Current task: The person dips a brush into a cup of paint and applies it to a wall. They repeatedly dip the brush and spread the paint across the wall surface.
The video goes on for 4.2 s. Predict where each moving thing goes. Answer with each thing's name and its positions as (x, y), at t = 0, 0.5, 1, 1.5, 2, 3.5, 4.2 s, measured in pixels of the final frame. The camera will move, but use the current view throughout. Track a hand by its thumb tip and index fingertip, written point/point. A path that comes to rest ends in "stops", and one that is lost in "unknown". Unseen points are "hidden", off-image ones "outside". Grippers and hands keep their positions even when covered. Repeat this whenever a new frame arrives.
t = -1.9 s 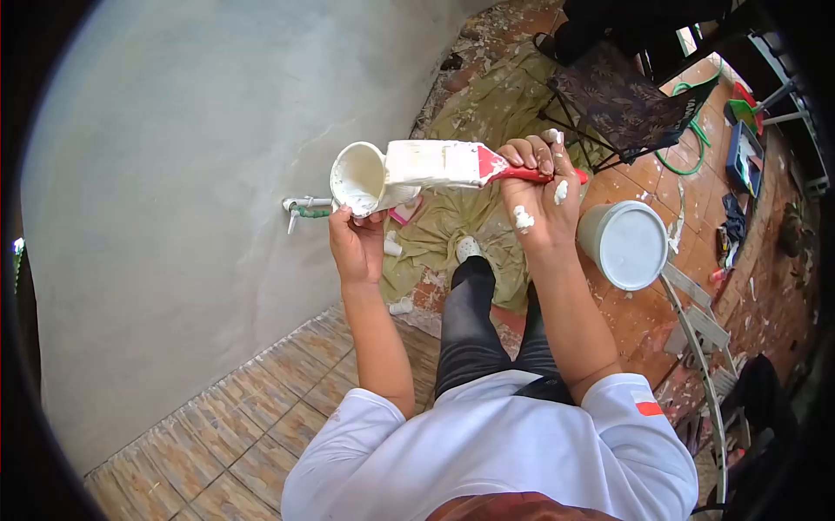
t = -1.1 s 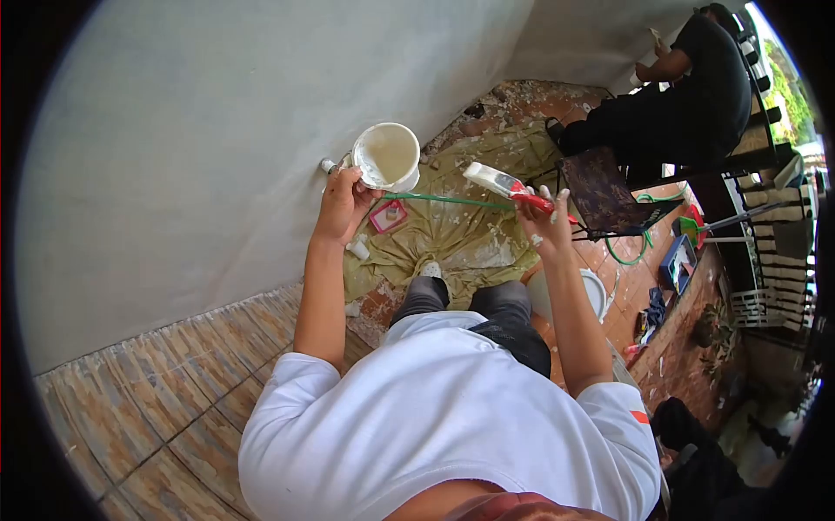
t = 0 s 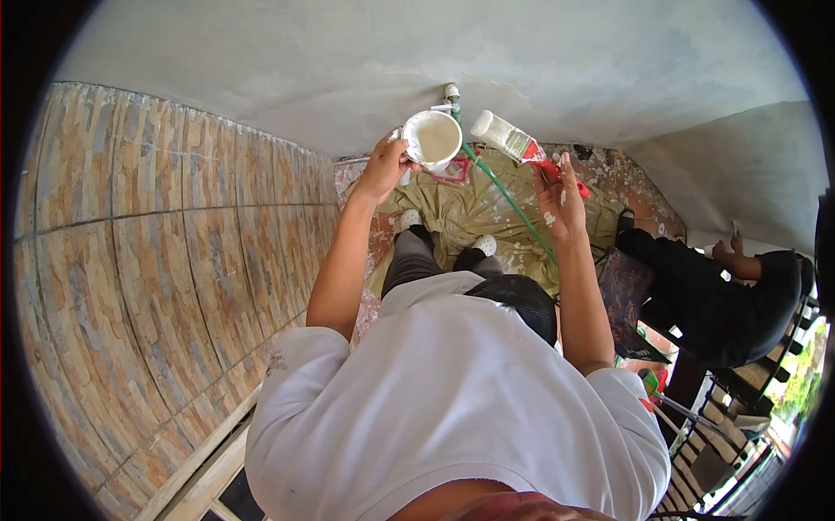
white plastic paint cup: (432, 138) (414, 123) (437, 127) (447, 129) (454, 131) (455, 111) (439, 92)
red-handled paintbrush: (531, 151) (543, 132) (565, 117) (627, 78) (703, 44) (512, 125) (504, 123)
left hand: (407, 142)/(416, 144) (394, 128)/(407, 126) (418, 133)/(427, 130) (431, 132)/(433, 127) (438, 134)/(444, 134) (437, 115)/(444, 115) (420, 97)/(431, 95)
right hand: (570, 161)/(559, 159) (578, 157)/(558, 141) (603, 138)/(586, 134) (651, 103)/(632, 87) (722, 76)/(708, 58) (530, 122)/(524, 138) (532, 122)/(521, 132)

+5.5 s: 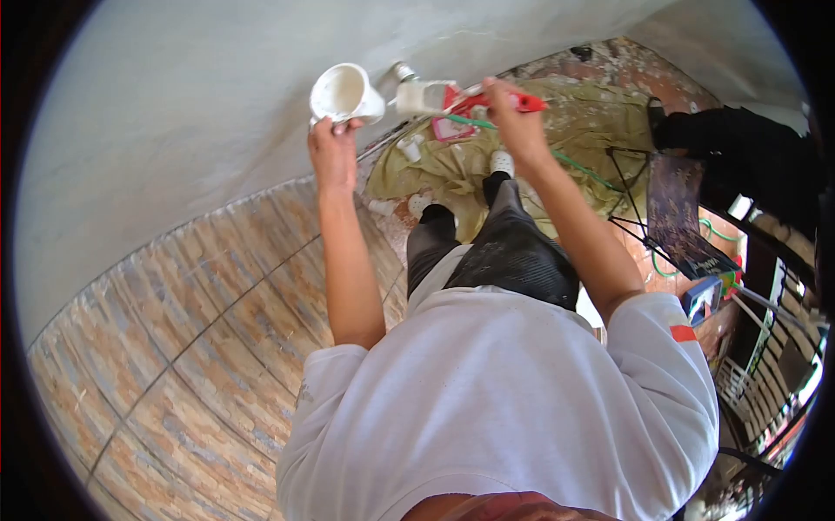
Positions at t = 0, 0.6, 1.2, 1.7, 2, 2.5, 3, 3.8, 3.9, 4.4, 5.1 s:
white plastic paint cup: (346, 95) (354, 96) (357, 102) (359, 106) (357, 98) (362, 97) (361, 96) (353, 95) (354, 100) (351, 90) (359, 105)
red-handled paintbrush: (457, 99) (476, 56) (475, 64) (472, 51) (452, 99) (485, 63) (474, 92) (494, 67) (478, 84) (495, 56) (491, 74)
left hand: (327, 118)/(335, 113) (331, 118)/(342, 114) (333, 122)/(342, 118) (330, 121)/(344, 114) (334, 116)/(346, 112) (334, 118)/(345, 116) (329, 112)/(343, 110) (317, 113)/(330, 109) (317, 114)/(330, 113) (311, 109)/(327, 101) (320, 113)/(337, 97)
right hand: (489, 80)/(478, 91) (518, 50)/(504, 67) (520, 45)/(505, 61) (516, 41)/(506, 58) (482, 78)/(475, 95) (527, 56)/(509, 68) (500, 81)/(490, 93) (536, 56)/(520, 68) (519, 62)/(505, 76) (535, 48)/(515, 61) (530, 52)/(514, 69)

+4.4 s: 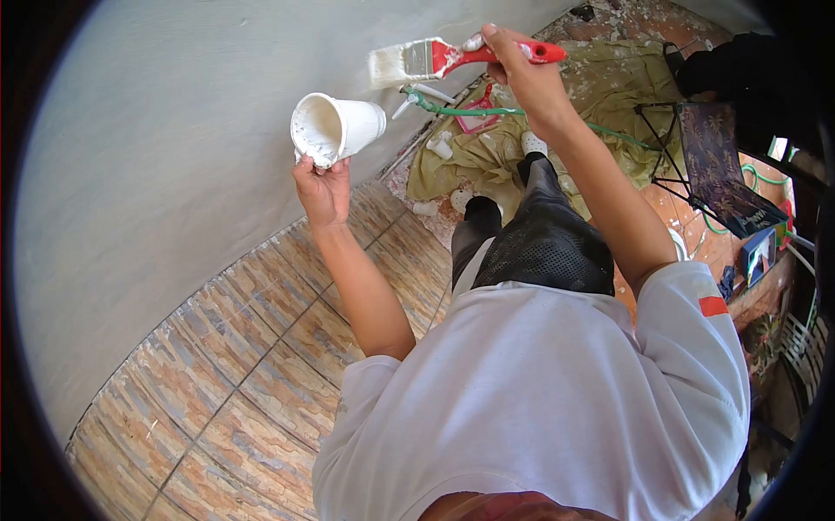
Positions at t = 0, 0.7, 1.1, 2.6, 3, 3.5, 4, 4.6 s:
white plastic paint cup: (334, 128) (350, 136) (348, 138) (328, 105) (324, 117) (325, 123) (334, 125) (351, 127)
red-handled paintbrush: (450, 57) (449, 78) (446, 64) (457, 48) (465, 70) (447, 38) (445, 53) (496, 50)
left hand: (302, 155)/(315, 143) (314, 155)/(328, 133) (314, 159)/(326, 136) (303, 138)/(316, 126) (295, 150)/(308, 150) (287, 159)/(302, 145) (299, 153)/(318, 140) (314, 150)/(330, 136)
right hand: (486, 35)/(475, 55) (479, 43)/(474, 64) (501, 26)/(497, 49) (509, 33)/(494, 50) (511, 42)/(495, 60) (508, 16)/(489, 40) (498, 13)/(486, 45) (537, 28)/(528, 50)

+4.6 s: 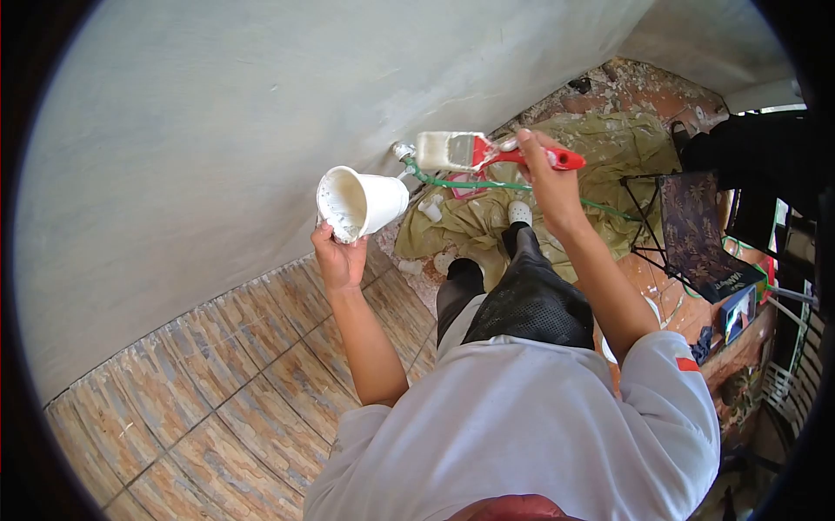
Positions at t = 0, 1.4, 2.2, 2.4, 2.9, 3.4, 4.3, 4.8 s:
white plastic paint cup: (357, 203) (341, 164) (378, 181) (368, 174) (353, 157) (344, 152) (351, 155) (352, 163)
red-handled paintbrush: (487, 152) (467, 150) (489, 121) (484, 134) (457, 164) (480, 147) (520, 109) (475, 158)
left hand: (323, 218)/(338, 208) (309, 189)/(325, 186) (351, 191)/(360, 190) (335, 184)/(348, 182) (311, 175)/(324, 178) (304, 172)/(315, 177) (312, 177)/(327, 176) (308, 187)/(321, 188)
right hand: (524, 135)/(514, 153) (512, 125)/(498, 148) (535, 100)/(519, 120) (525, 111)/(515, 131) (492, 137)/(482, 155) (521, 124)/(510, 142) (570, 109)/(551, 119) (506, 141)/(501, 156)

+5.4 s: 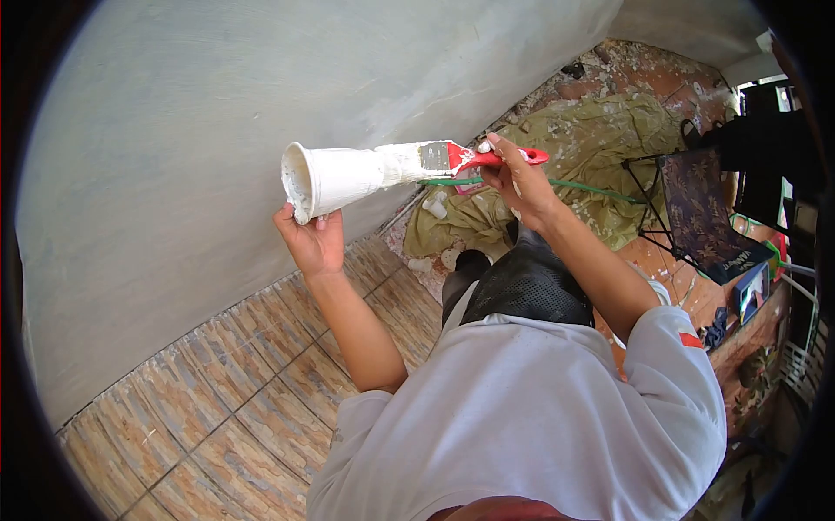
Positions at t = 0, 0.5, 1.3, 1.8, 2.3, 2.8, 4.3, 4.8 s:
white plastic paint cup: (327, 180) (334, 176) (340, 159) (323, 164) (334, 161) (328, 172) (304, 198) (282, 201)
red-handled paintbrush: (459, 158) (443, 162) (458, 151) (497, 119) (525, 56) outside outside outside
left hand: (284, 201)/(301, 194) (288, 197)/(309, 189) (297, 177)/(313, 176) (281, 188)/(298, 176) (298, 185)/(311, 179) (300, 192)/(313, 185) (283, 228)/(294, 221) (265, 231)/(276, 230)
right hand: (494, 137)/(491, 155) (473, 139)/(468, 157) (491, 134)/(483, 150) (535, 113)/(524, 123) (554, 55)/(547, 59) outside outside outside

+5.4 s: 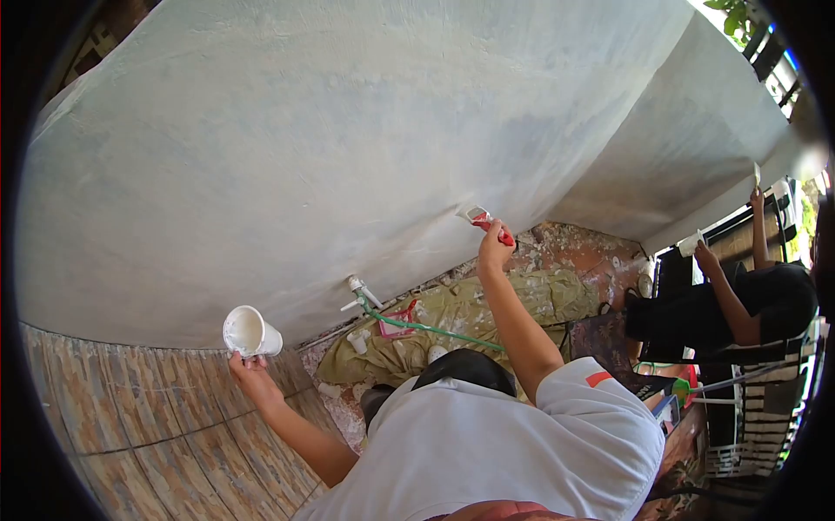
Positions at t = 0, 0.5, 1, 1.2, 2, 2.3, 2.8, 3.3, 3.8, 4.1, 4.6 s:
white plastic paint cup: (250, 332) (227, 356) (220, 360) (221, 370) (223, 382) (221, 381) (222, 376) (220, 383) (217, 381) (219, 371) (217, 363)
red-handled paintbrush: (485, 223) (494, 154) (547, 155) (481, 170) (469, 210) (513, 148) (485, 233) (504, 147) (508, 161) (545, 82) (498, 129)
left hand: (232, 351)/(241, 353) (212, 376)/(220, 369) (205, 381)/(208, 371) (207, 389)/(210, 381) (212, 402)/(216, 393) (208, 401)/(213, 392) (208, 400)/(210, 390) (206, 404)/(213, 398) (202, 402)/(207, 394) (204, 394)/(207, 384) (202, 385)/(207, 376)
right hand: (499, 214)/(494, 216) (519, 164)/(506, 168) (548, 135)/(534, 138) (504, 176)/(495, 180) (484, 212)/(475, 217) (539, 154)/(529, 157) (493, 228)/(490, 232) (529, 161)/(514, 164) (532, 165)/(520, 167) (580, 100)/(563, 102) (530, 133)/(514, 137)

